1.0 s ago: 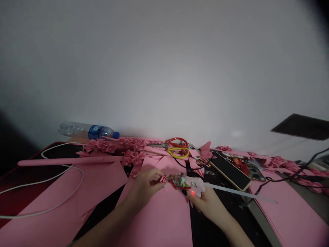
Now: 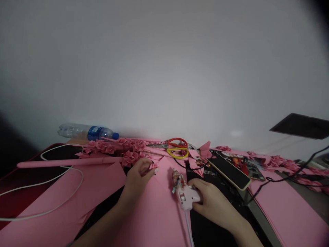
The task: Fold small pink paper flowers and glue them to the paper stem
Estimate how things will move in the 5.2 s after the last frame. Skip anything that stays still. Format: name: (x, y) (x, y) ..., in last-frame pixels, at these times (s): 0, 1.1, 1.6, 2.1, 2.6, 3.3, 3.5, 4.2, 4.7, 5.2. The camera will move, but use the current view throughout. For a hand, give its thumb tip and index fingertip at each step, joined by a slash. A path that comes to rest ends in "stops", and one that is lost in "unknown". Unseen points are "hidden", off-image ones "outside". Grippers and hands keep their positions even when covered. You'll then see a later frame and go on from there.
pale pink hot glue gun: (184, 193) (183, 179) stops
small pink paper flower: (153, 166) (171, 194) (171, 196) (173, 193) (178, 190) (175, 193) (175, 194) (177, 191) (174, 194) (175, 194)
left hand: (157, 168)/(152, 165) (173, 199)/(172, 197) (172, 201)/(172, 200) (170, 186)/(172, 196) (173, 190)/(177, 189) (175, 193)/(178, 202) (175, 195)/(180, 201) (174, 194)/(182, 192) (172, 194)/(178, 198) (173, 193)/(178, 200)
right hand: (199, 202)/(188, 192) (180, 199)/(176, 198) (179, 198)/(178, 201) (183, 195)/(179, 197) (184, 190)/(182, 192) (182, 195)/(178, 195) (182, 196)/(178, 196) (181, 193)/(179, 195) (182, 196)/(178, 196) (182, 196)/(179, 199)

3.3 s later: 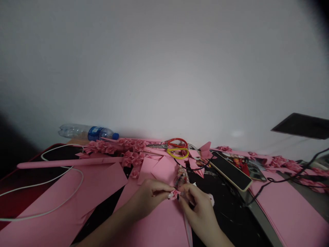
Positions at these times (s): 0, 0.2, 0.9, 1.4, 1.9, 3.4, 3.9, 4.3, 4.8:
small pink paper flower: (175, 194) (175, 195) (177, 192) (174, 195) (175, 195) (175, 197) (175, 197) (174, 195) (171, 186)
left hand: (175, 194)/(178, 203) (175, 196)/(180, 202) (174, 195)/(182, 193) (172, 195)/(178, 199) (173, 194)/(178, 201) (176, 197)/(167, 211) (176, 198)/(171, 212) (175, 195)/(177, 202) (173, 187)/(177, 188)
right hand: (182, 196)/(177, 196) (182, 197)/(178, 197) (181, 194)/(179, 196) (182, 197)/(177, 197) (182, 197)/(179, 200) (182, 199)/(178, 203) (182, 200)/(178, 203) (182, 197)/(177, 197) (181, 197)/(175, 189)

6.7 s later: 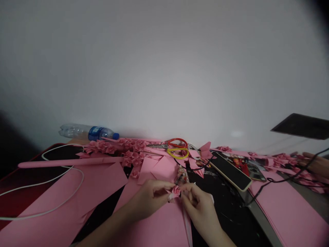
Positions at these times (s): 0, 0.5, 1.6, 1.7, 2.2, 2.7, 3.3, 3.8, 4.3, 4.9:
pale pink hot glue gun: (182, 180) (182, 180) (184, 188) (184, 188) (185, 188) (202, 202) (211, 193) (213, 185) stops
small pink paper flower: (175, 191) (171, 197) (164, 182) (163, 179) (161, 179) (162, 180) (162, 181) (162, 180) (163, 181) (158, 178)
left hand: (176, 197)/(183, 195) (173, 204)/(176, 205) (167, 184)/(165, 181) (166, 181)/(162, 177) (164, 176)/(158, 176) (165, 177)/(159, 176) (164, 177)/(160, 176) (164, 180)/(160, 179) (165, 183)/(162, 180) (162, 170)/(163, 172)
right hand: (182, 193)/(178, 195) (180, 199)/(173, 201) (196, 192)/(189, 181) (198, 194)/(190, 181) (204, 200)/(191, 185) (224, 210)/(210, 202) (228, 200)/(219, 193) (229, 192)/(216, 181) (220, 178)/(214, 173) (172, 186)/(169, 179)

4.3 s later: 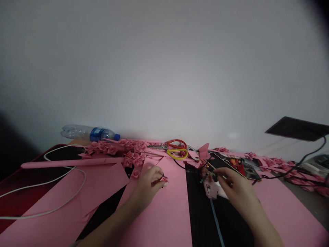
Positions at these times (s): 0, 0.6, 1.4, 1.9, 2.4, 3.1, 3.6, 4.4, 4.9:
small pink paper flower: (164, 180) (159, 178) (168, 183) (168, 184) (169, 185) (168, 186) (166, 186) (166, 182) (164, 180)
left hand: (166, 182)/(162, 179) (163, 170)/(163, 172) (169, 184)/(171, 184) (170, 186)/(171, 187) (169, 188)/(170, 188) unknown
right hand: (217, 177)/(212, 173) (173, 185)/(169, 179) (172, 187)/(171, 185) (172, 186)/(171, 189) (172, 186)/(172, 189) (173, 187)/(172, 189) (173, 188)/(170, 190) (172, 189)/(170, 187) (172, 189)/(170, 185)

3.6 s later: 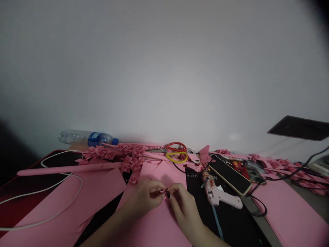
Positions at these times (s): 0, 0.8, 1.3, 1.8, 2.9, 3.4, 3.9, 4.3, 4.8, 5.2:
small pink paper flower: (164, 192) (164, 188) (162, 186) (157, 181) (127, 172) (127, 176) (127, 176) hidden hidden hidden
small pink paper square: (164, 173) (164, 173) (164, 173) (164, 173) (164, 173) (164, 173) (164, 173) (163, 178) (164, 180) (166, 184)
left hand: (161, 196)/(167, 195) (163, 189)/(167, 190) (160, 185)/(164, 184) (159, 179)/(160, 173) (126, 170)/(132, 170) unknown
right hand: (172, 195)/(168, 197) (171, 195)/(168, 194) (170, 195)/(168, 191) (170, 194)/(168, 190) (170, 195)/(168, 191) (170, 194)/(168, 191) (170, 195)/(166, 177) (175, 190)/(166, 182) (172, 195)/(161, 188) (175, 183)/(176, 171)

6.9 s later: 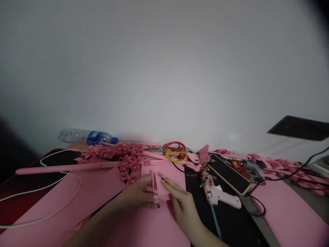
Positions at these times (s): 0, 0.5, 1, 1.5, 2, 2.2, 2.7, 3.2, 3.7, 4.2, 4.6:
small pink paper square: (161, 187) (160, 188) (160, 188) (161, 192) (160, 193) (160, 193) (157, 198) (157, 198) (154, 187) (157, 189) (164, 187)
left hand: (163, 197)/(165, 184) (159, 185)/(165, 179) (161, 195)/(166, 180) (163, 203)/(166, 188) (163, 205)/(164, 190) (163, 204)/(164, 192) (164, 189)/(162, 192) (161, 183)/(155, 188) (151, 167)/(146, 176) (154, 170)/(149, 179) (161, 193)/(159, 175)
right hand: (172, 194)/(159, 180) (171, 199)/(156, 183) (170, 193)/(163, 178) (168, 193)/(169, 199) (168, 190)/(170, 201) (167, 189)/(172, 203) (165, 191)/(173, 204) (165, 193)/(173, 205) (171, 186)/(175, 202) (167, 195)/(167, 185) (174, 184)/(172, 183)

